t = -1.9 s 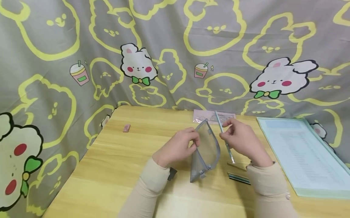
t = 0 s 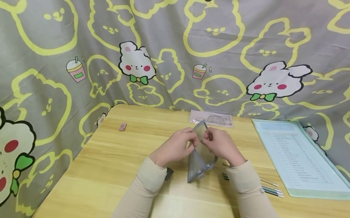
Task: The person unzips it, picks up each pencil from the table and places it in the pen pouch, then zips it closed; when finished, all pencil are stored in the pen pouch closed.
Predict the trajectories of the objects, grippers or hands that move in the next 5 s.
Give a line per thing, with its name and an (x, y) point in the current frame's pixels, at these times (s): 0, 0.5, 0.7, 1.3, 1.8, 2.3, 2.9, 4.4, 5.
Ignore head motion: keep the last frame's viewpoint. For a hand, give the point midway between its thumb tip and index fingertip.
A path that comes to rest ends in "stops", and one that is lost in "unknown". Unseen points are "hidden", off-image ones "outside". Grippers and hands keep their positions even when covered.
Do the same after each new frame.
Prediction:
yellow pencil: (265, 180) (265, 180) (240, 173) (239, 168) (212, 145) (207, 145) (206, 151) hidden hidden
right hand: (205, 141) (230, 154) (243, 170) (243, 171) (215, 142) (208, 142) (205, 147) (230, 158) (246, 184)

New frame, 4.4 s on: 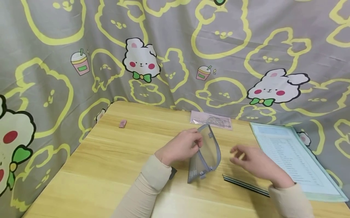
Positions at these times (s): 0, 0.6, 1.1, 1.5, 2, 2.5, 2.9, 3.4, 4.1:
yellow and blue striped pencil: (246, 183) (237, 182) (235, 158) (212, 147) (204, 149) (212, 155) (208, 153) (203, 152) hidden
right hand: (232, 158) (246, 184) (242, 154) (215, 140) (211, 142) (213, 149) (209, 146) (206, 141) (221, 137)

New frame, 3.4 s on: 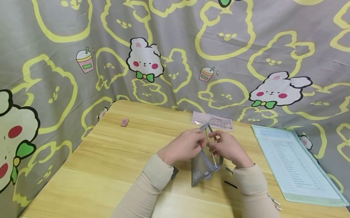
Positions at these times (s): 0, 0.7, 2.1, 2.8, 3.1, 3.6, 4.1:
teal pencil: (231, 171) (231, 171) (250, 154) (219, 145) (218, 148) (215, 153) (216, 156)
right hand: (208, 141) (224, 138) (249, 151) (215, 132) (212, 135) (209, 141) (209, 144)

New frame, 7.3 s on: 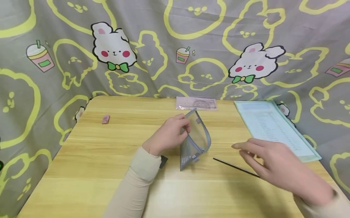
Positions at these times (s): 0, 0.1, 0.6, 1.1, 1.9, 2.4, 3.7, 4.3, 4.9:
gray mesh pen pouch: (194, 140) (194, 140) (192, 140) (192, 140) (189, 144) (193, 143) (190, 134) stops
black pencil: (239, 169) (239, 169) (237, 163) (211, 142) (195, 136) hidden hidden hidden hidden
left hand: (187, 133) (187, 133) (186, 133) (186, 133) (188, 133) (189, 133) (169, 129) (220, 121) (213, 123)

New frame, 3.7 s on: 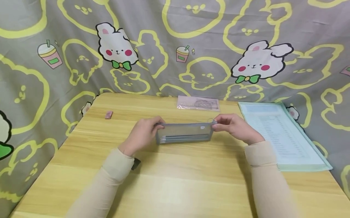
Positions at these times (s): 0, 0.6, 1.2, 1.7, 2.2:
gray mesh pen pouch: (184, 133) (181, 132) (183, 133) (184, 133) (197, 133)
left hand: (164, 127) (216, 121) (209, 123) (208, 126) (167, 124)
right hand: (213, 127) (210, 130) (211, 130) (212, 131) (227, 128)

